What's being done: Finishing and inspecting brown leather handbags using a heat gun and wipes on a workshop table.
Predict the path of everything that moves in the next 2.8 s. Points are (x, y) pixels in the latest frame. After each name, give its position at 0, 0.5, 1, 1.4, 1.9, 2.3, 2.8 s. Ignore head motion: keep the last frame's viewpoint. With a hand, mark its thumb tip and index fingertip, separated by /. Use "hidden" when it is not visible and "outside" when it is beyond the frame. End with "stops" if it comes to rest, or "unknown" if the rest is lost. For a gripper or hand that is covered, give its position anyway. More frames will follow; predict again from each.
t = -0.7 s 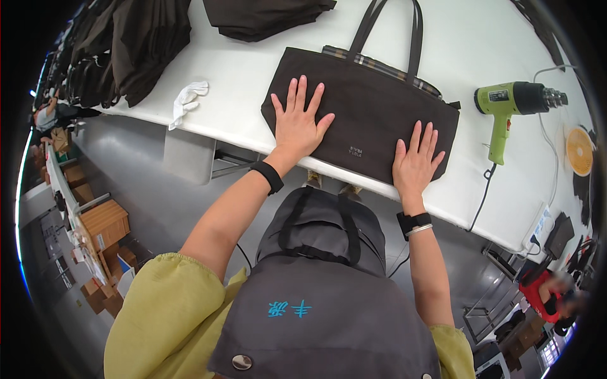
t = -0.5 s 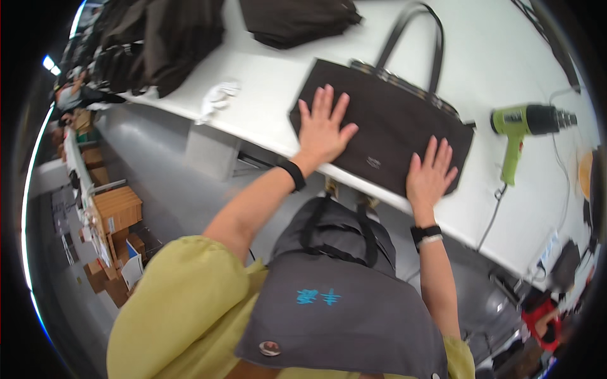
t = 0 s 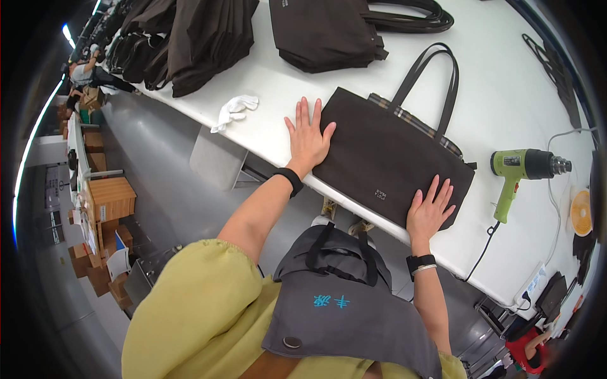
left hand: (333, 125)/(318, 101) (387, 168)/(380, 135) (346, 138)/(339, 107) (351, 141)/(348, 114) (373, 178)/(372, 150) unknown

